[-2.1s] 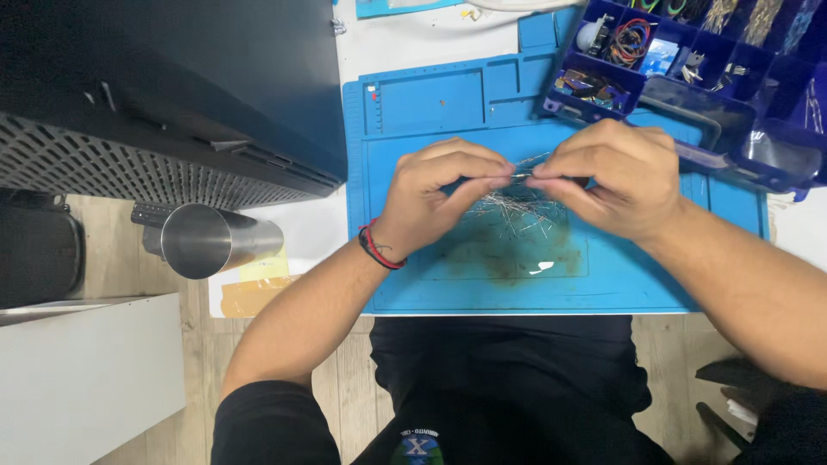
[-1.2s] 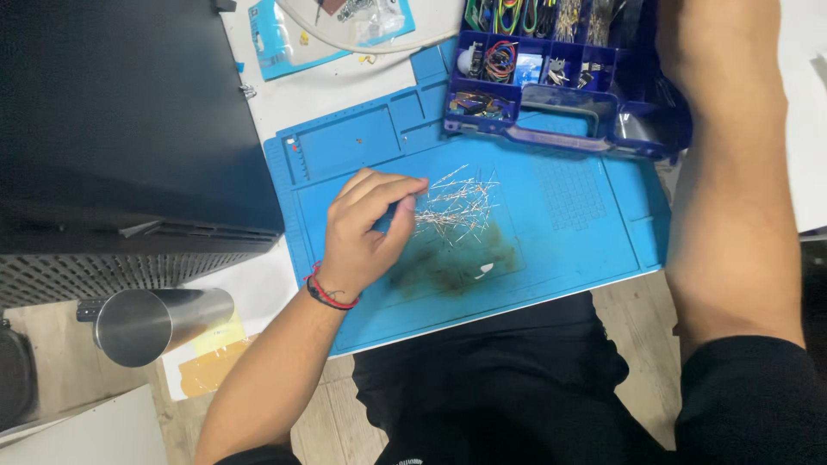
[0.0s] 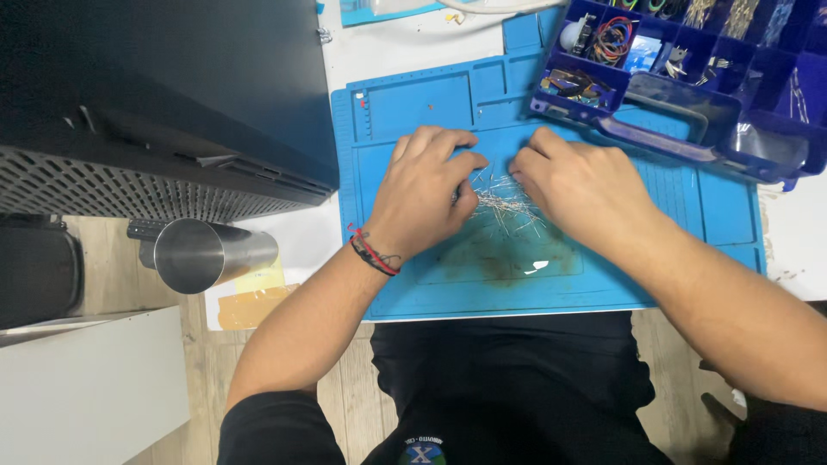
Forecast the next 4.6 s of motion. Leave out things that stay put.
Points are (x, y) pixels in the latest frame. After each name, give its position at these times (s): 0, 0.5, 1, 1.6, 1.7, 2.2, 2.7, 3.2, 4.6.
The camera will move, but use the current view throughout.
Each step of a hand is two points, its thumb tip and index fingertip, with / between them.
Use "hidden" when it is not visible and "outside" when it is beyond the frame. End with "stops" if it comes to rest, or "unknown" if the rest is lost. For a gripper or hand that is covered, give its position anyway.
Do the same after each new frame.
small resistor with wire leads: hidden hidden (487, 185) (497, 164) (497, 164) (497, 167) (501, 163) (500, 161) (500, 169)
left hand: (460, 185)/(481, 167) (456, 206)/(468, 182) (473, 184)/(470, 186) (482, 174)/(492, 163) (482, 176)/(492, 162) (486, 175)/(488, 169) (489, 168)/(493, 165) (486, 163)/(488, 155) (491, 175)/(493, 173)
right hand: (525, 171)/(536, 178) (512, 170)/(506, 165) (501, 201)/(497, 176) (510, 163)/(504, 158) (512, 163)/(507, 158) (508, 168)/(506, 157) (513, 162)/(510, 157) (520, 155)/(517, 146) (509, 164)/(503, 163)

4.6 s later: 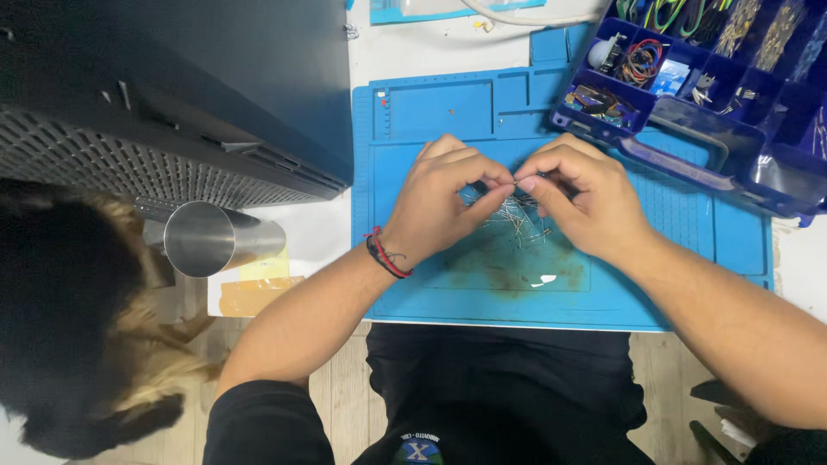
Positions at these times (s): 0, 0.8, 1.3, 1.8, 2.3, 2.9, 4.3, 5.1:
left hand: (506, 187)/(508, 185) (518, 187)/(513, 172) (497, 169)/(501, 153) (489, 170)/(500, 156) (492, 171)/(500, 163) (497, 174)/(501, 165) (493, 193)/(497, 174) (497, 198)/(495, 189)
right hand: (525, 177)/(519, 176) outside (714, 37)/(743, 27) (507, 189)/(527, 201) (677, 60)/(699, 10) (710, 36)/(705, 33) (532, 181)/(551, 175) (516, 186)/(530, 189)

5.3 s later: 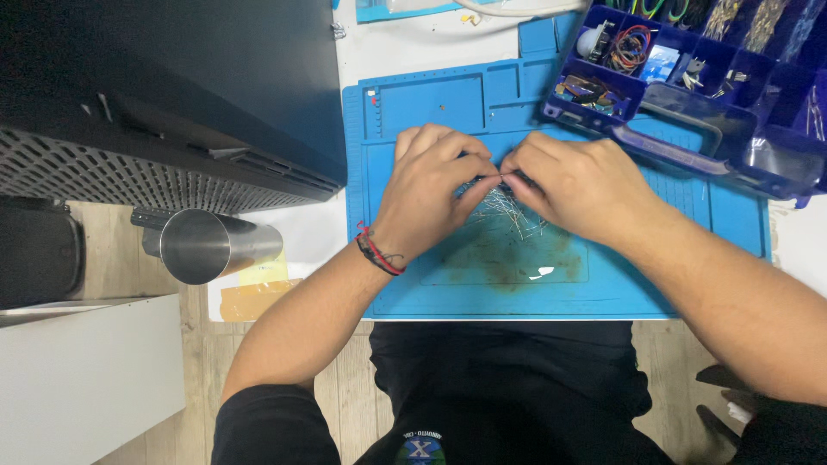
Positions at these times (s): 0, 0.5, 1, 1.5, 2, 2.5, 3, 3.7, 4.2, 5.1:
small resistor with wire leads: (500, 174) (505, 169) (520, 154) hidden hidden hidden hidden hidden hidden hidden
left hand: (495, 182)/(489, 177) (495, 174)/(495, 169) (486, 158)/(485, 155) (499, 187)/(492, 183) (482, 192)/(487, 177) (470, 189)/(466, 190) (484, 187)/(450, 192) (267, 402)/(258, 435) (434, 324)/(401, 323) (486, 184)/(480, 180)
right hand: (510, 174)/(521, 174) (513, 166)/(522, 164) (535, 148)/(546, 150) outside outside/(810, 22) (538, 185)/(532, 177) (528, 173)/(526, 171) (801, 287)/(788, 292) (607, 282)/(604, 255) (542, 162)/(547, 156)

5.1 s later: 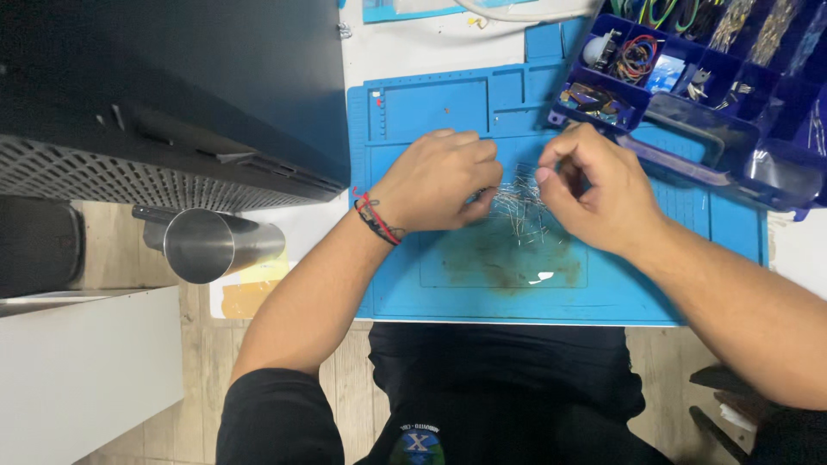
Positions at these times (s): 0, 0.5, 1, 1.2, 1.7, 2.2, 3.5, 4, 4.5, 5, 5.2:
small resistor with wire leads: (527, 165) (514, 169) (527, 158) (521, 167) (524, 168) (526, 167) (526, 176) (524, 175) (529, 159) (577, 125) hidden
left hand: (486, 192)/(480, 187) (507, 167)/(500, 171) (501, 162)/(515, 148) (517, 170)/(525, 149) (516, 163)/(522, 162) (522, 172)/(520, 162) (515, 178)/(516, 163) (514, 174)/(511, 162) (513, 167)/(517, 158) (505, 156)/(511, 134) (523, 195)/(527, 180)
right hand: (542, 171)/(547, 165) (525, 176)/(527, 167) (542, 167)/(543, 163) (537, 171)/(537, 165) (528, 170)/(534, 166) (531, 168)/(536, 166) (532, 172)/(543, 173) (532, 170)/(540, 168) (536, 157)/(542, 155) (596, 121)/(608, 130) (745, 61)/(766, 65)

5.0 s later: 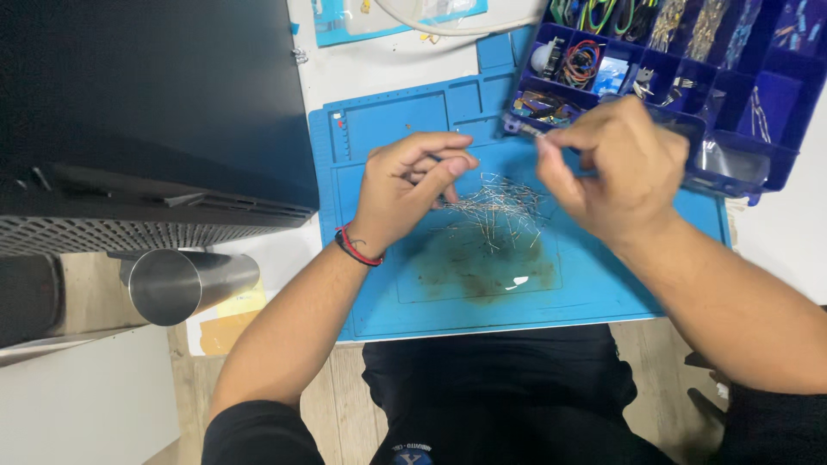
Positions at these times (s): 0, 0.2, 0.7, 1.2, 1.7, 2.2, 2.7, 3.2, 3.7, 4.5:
small resistor with wire leads: hidden hidden hidden hidden hidden (482, 208) (485, 207) (490, 207) (494, 199) (498, 201)
left hand: (466, 168)/(470, 145) (488, 205)/(490, 190) (475, 199)/(480, 191) (428, 172)/(443, 152) (431, 227)/(420, 236) (441, 226)/(437, 227) (473, 206)/(468, 210) (481, 209)/(484, 211) (492, 200)/(500, 195) (494, 210)/(498, 199)
right hand: (550, 126)/(562, 135) (687, 57)/(706, 60) (723, 15)/(758, 25) (532, 170)/(534, 159) (497, 209)/(496, 204) (495, 217)/(490, 202) (497, 212)/(494, 205) (497, 212)/(497, 206) (503, 195)/(502, 197) (503, 190)/(499, 192)

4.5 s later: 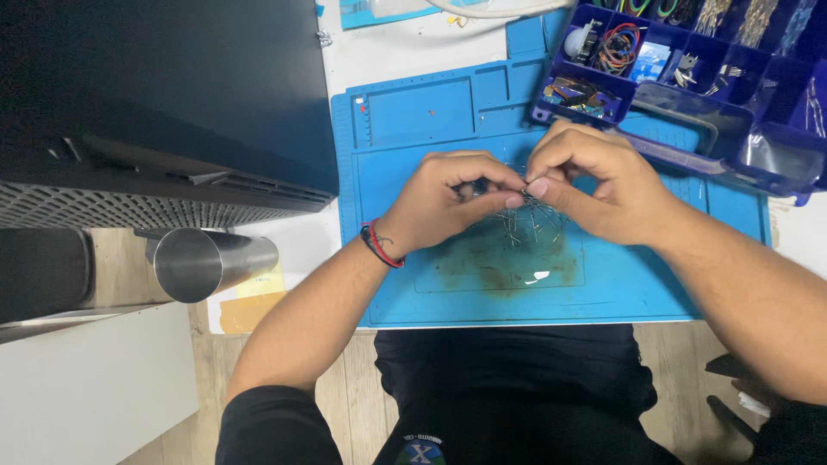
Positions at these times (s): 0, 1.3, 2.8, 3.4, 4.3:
small resistor with wire leads: (525, 191) (518, 172) (517, 175) (517, 174) hidden
left hand: (520, 200)/(524, 188) (511, 182)/(518, 166) (515, 175)/(513, 174) (509, 175)/(513, 174) (514, 178)/(510, 150)
right hand: (531, 179)/(526, 181) (534, 166)/(534, 166) (531, 171)/(530, 170) (530, 171)/(531, 166) (591, 126)/(607, 142)

